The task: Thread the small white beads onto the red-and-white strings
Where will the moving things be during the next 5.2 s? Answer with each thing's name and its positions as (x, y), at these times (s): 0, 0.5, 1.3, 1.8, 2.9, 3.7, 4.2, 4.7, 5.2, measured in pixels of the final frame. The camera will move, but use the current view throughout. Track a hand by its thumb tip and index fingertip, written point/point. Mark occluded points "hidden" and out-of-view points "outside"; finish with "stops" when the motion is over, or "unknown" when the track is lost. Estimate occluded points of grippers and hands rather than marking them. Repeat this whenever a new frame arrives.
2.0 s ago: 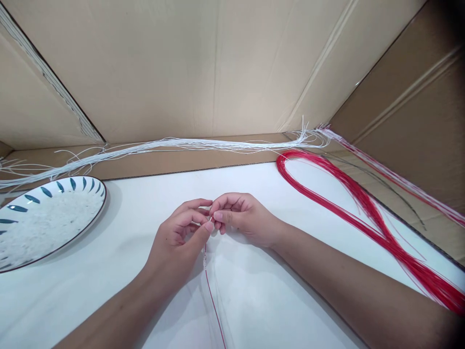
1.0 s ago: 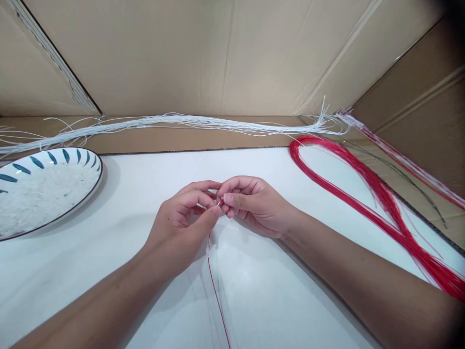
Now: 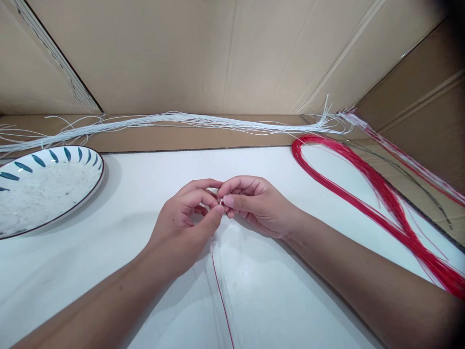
red-and-white beaded string: (212, 256) (211, 256) (212, 256) (220, 255) (220, 251) (218, 245) (217, 249) (219, 253) (219, 258)
right hand: (223, 200)/(222, 197) (223, 198)/(223, 195) (221, 199)/(224, 187) (225, 202)/(219, 179) (238, 176)/(234, 175) (235, 179)/(234, 185) (232, 187)/(228, 186) (224, 191)/(222, 192) (224, 192)/(219, 198)

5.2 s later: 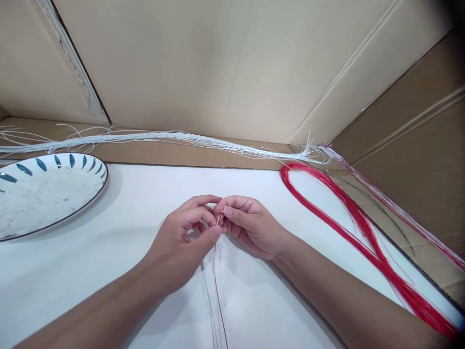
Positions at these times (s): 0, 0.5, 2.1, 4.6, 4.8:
right hand: (224, 208)/(218, 214) (224, 207)/(219, 214) (230, 208)/(225, 215) (54, 174)/(37, 173) (74, 174)/(63, 160)

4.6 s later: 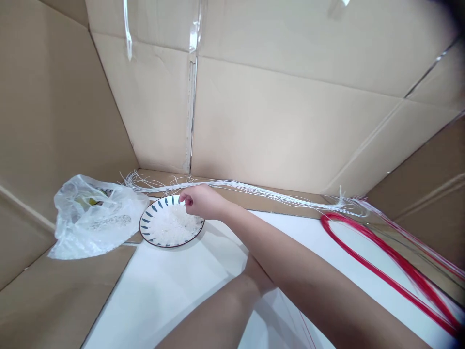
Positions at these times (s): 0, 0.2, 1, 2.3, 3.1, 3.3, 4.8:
red-and-white beaded string: hidden (291, 294) (298, 284) (300, 287) (303, 291) (303, 290) hidden
right hand: (191, 208)/(182, 206) (241, 215)/(240, 209) (296, 243)/(293, 242) (300, 244)/(299, 243) (302, 246)/(303, 244) (301, 245)/(302, 243) (187, 210)/(179, 212)

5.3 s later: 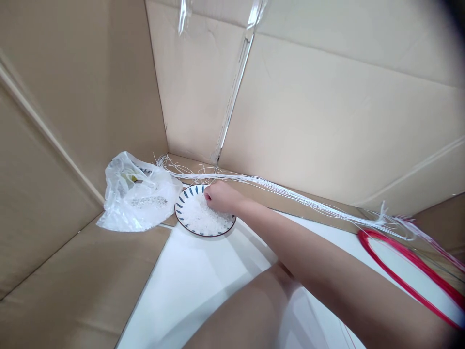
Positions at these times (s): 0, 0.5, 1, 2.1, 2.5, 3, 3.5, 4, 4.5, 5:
red-and-white beaded string: hidden (331, 305) (341, 296) (347, 299) (346, 298) (346, 301) stops
right hand: (211, 201)/(211, 204) (289, 216)/(292, 217) (342, 256)/(339, 250) (338, 255)/(338, 252) (339, 256)/(340, 252) (338, 257)/(340, 253) (336, 260)/(340, 253) (337, 257)/(337, 250) stops

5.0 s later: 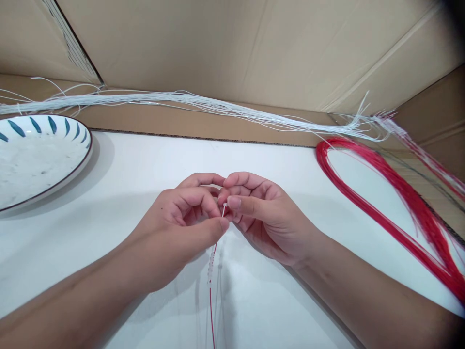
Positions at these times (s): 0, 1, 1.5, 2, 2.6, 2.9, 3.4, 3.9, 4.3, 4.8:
red-and-white beaded string: (210, 279) (205, 279) (218, 267) (221, 270) (216, 263) (205, 268) (205, 272) (205, 275) (205, 277) (208, 292)
small white bead: hidden hidden hidden hidden hidden hidden hidden (249, 169) (255, 173) (235, 195)
left hand: (232, 214)/(216, 231) (224, 210)/(210, 226) (231, 204)/(224, 218) (236, 204)/(227, 219) (231, 200)/(226, 214) (219, 200)/(212, 215) (224, 202)/(214, 216) (226, 204)/(215, 219) (227, 205)/(217, 219) (230, 212)/(218, 228)
right hand: (226, 200)/(230, 185) (220, 206)/(228, 190) (229, 194)/(231, 174) (230, 195)/(230, 173) (232, 185)/(235, 172) (250, 181)/(240, 178) (239, 187)/(237, 192) (247, 166)/(250, 174) (257, 175)/(247, 166) (239, 197)/(237, 192)

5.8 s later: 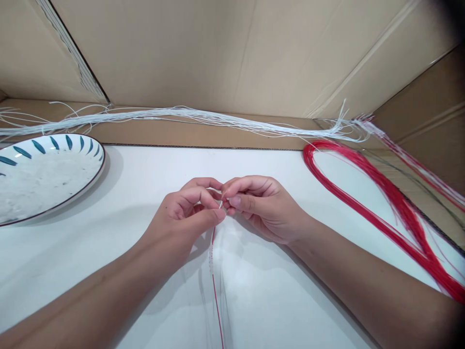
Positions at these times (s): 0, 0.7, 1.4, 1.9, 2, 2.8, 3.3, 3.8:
right hand: (229, 200)/(229, 197) (229, 202)/(227, 198) (226, 204)/(229, 191) (227, 206)/(230, 191) (227, 205)/(230, 191) (225, 205)/(228, 190) (224, 207)/(227, 188) (224, 207)/(229, 190)

